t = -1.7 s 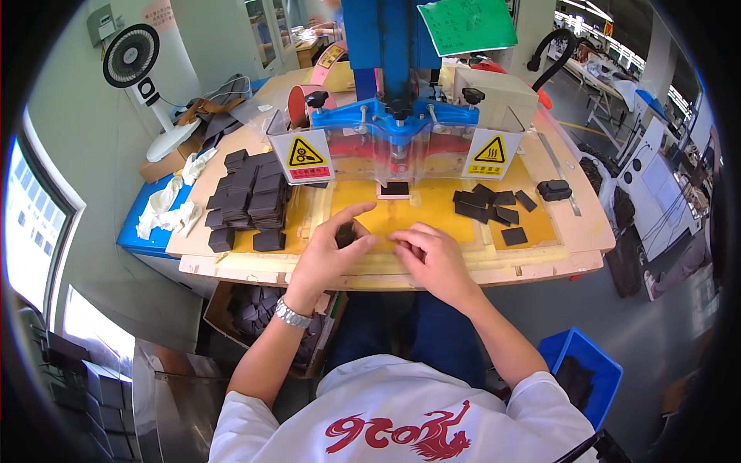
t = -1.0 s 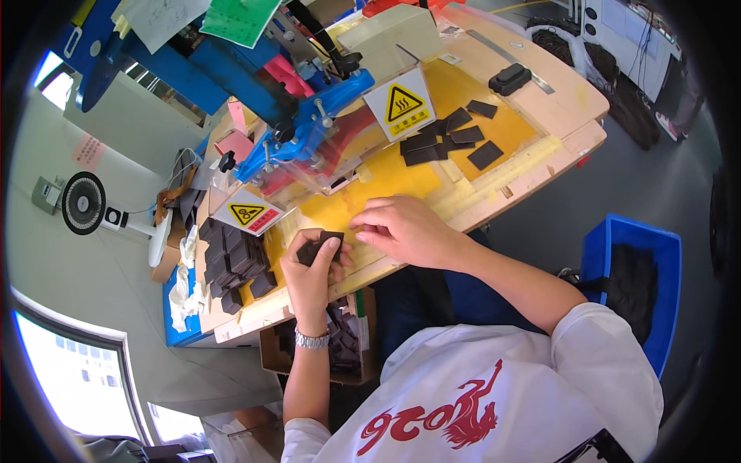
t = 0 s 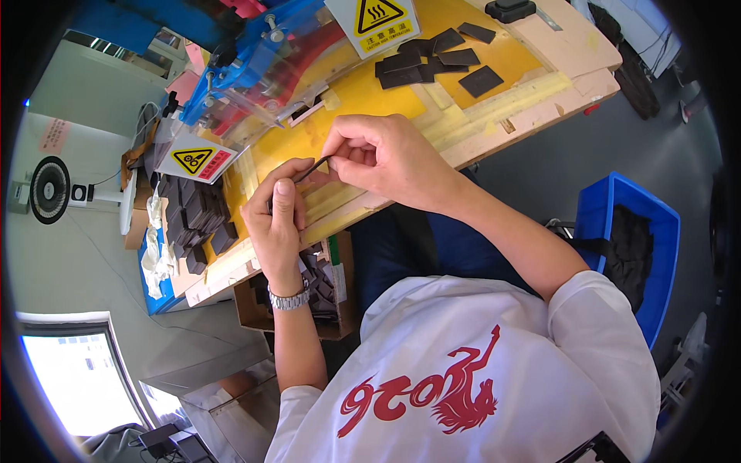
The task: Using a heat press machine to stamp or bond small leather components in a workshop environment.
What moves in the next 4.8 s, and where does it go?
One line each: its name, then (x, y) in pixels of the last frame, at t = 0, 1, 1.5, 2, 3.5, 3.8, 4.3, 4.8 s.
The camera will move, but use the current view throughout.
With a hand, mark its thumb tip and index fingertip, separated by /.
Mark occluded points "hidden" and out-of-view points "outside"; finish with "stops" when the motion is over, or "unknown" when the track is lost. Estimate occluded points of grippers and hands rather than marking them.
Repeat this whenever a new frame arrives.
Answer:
small stack of dark leather pieces: (292, 185) (302, 175) (276, 187) (286, 182) (312, 182) (320, 178) (327, 169) (323, 178)
left hand: (283, 173)/(305, 165) (310, 185)/(292, 161) (286, 179)/(272, 166) (298, 178)/(282, 164) (330, 184)/(312, 166) (338, 181)/(320, 163) (340, 170)/(325, 152) (339, 175)/(325, 158)
right hand: (336, 163)/(336, 160) (321, 168)/(317, 144) (306, 175)/(303, 145) (314, 170)/(314, 150) (333, 179)/(328, 158) (342, 173)/(334, 153) (341, 165)/(335, 146) (338, 173)/(335, 153)

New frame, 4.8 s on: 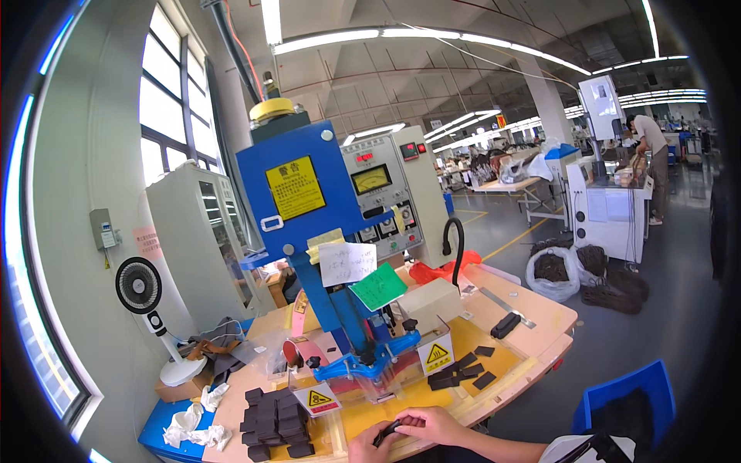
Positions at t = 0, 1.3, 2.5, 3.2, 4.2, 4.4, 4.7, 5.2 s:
small stack of dark leather pieces: (386, 433) (378, 432) (387, 433) (388, 432) (388, 431) (378, 429) stops
left hand: (396, 433)/(388, 423) (387, 433)/(380, 425) (396, 438)/(387, 425) (396, 437)/(388, 425) (395, 438)/(386, 424) (387, 436)/(378, 424) (376, 437)/(366, 425) (379, 434)/(368, 423)
right hand: (398, 431)/(397, 421) (394, 430)/(393, 421) (436, 435)/(427, 411) (425, 455)/(413, 422) (441, 428)/(438, 412) (420, 433)/(412, 418) (406, 400)/(403, 396) (395, 386)/(399, 388)

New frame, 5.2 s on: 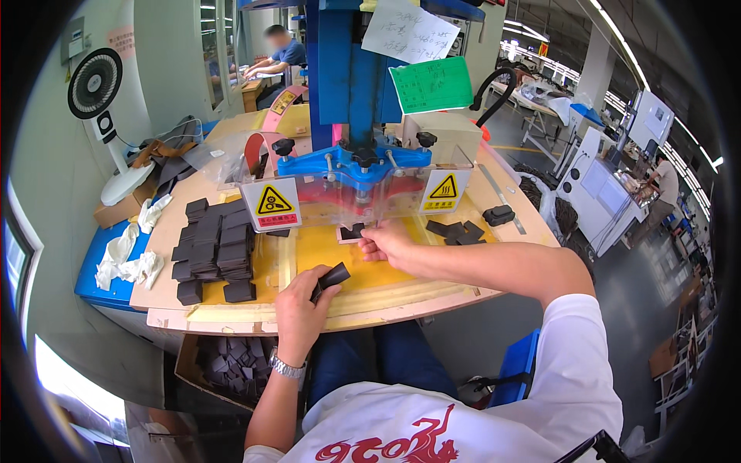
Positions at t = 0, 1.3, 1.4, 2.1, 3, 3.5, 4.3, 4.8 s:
left hand: (334, 290)/(324, 272) (331, 269)/(328, 251) (332, 268)/(329, 250) (332, 257)/(336, 239) (336, 253)/(343, 228) (333, 252)/(333, 233) (328, 271)/(334, 251) (345, 291)/(342, 262)
right hand: (359, 231)/(362, 236) (366, 250)/(362, 230) (363, 251)/(360, 231) (367, 260)/(365, 235) (355, 253)/(360, 233) (361, 247)/(366, 238) (361, 273)/(359, 263) (359, 281)/(357, 276)

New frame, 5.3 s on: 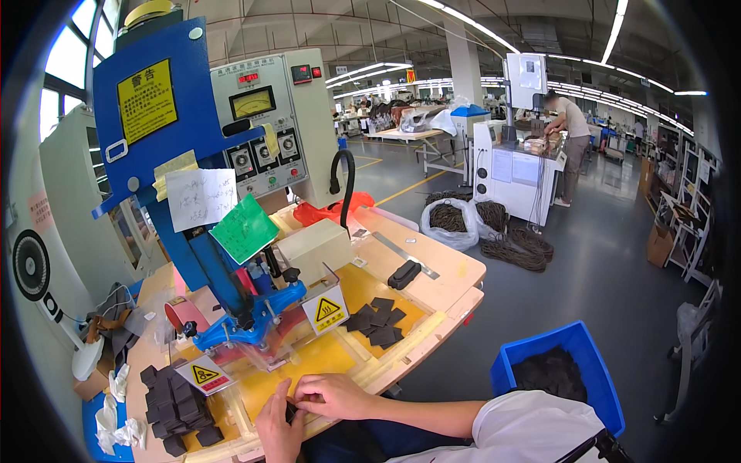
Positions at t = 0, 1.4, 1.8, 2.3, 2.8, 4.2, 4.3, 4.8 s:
small stack of dark leather pieces: (291, 412) (290, 407) (287, 405) (287, 405) (286, 405) (272, 406) (269, 406) (259, 405)
left hand: (302, 412)/(285, 390) (303, 411)/(289, 395) (299, 409)/(286, 393) (298, 407)/(284, 393) (297, 408)/(284, 393) (286, 405)/(275, 398) (283, 405)/(273, 398) (275, 404)/(258, 391)
right hand: (301, 407)/(301, 400) (301, 407)/(288, 390) (305, 391)/(295, 376) (305, 397)/(290, 373) (307, 397)/(295, 372) (297, 400)/(289, 377) (294, 402)/(287, 378) (288, 403)/(284, 386)

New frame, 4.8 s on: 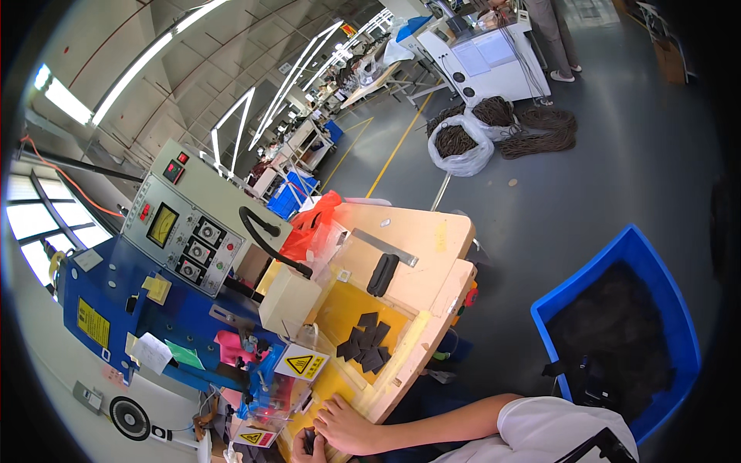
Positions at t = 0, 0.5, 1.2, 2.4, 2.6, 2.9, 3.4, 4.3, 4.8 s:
small stack of dark leather pieces: (309, 441) (306, 439) (313, 435) (325, 433) stops
left hand: (320, 437)/(307, 429) (316, 435)/(298, 425) (321, 432)/(310, 427) (338, 433)/(319, 427) stops
right hand: (327, 434)/(320, 421) (323, 433)/(321, 422) (333, 429)/(327, 418) (342, 427)/(328, 416) stops

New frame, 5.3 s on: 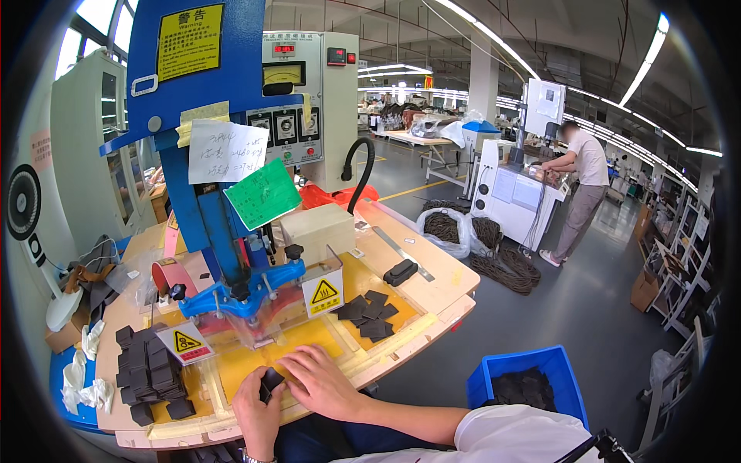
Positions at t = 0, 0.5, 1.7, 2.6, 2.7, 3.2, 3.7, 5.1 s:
small stack of dark leather pieces: (270, 383) (268, 378) (271, 378) (272, 377) (269, 374) (249, 371) hidden hidden
left hand: (283, 390)/(264, 374) (280, 383)/(262, 369) (285, 384)/(267, 367) (284, 382)/(274, 368) (281, 380)/(271, 365) (253, 370)/(244, 354) (253, 358)/(250, 341) (252, 363)/(248, 341)
right hand: (290, 384)/(283, 360) (294, 343)/(287, 336) (271, 326)/(275, 331) (300, 388)/(282, 372) (297, 385)/(279, 368) (271, 342)/(268, 326) (274, 351)/(270, 325) (284, 352)/(276, 336)

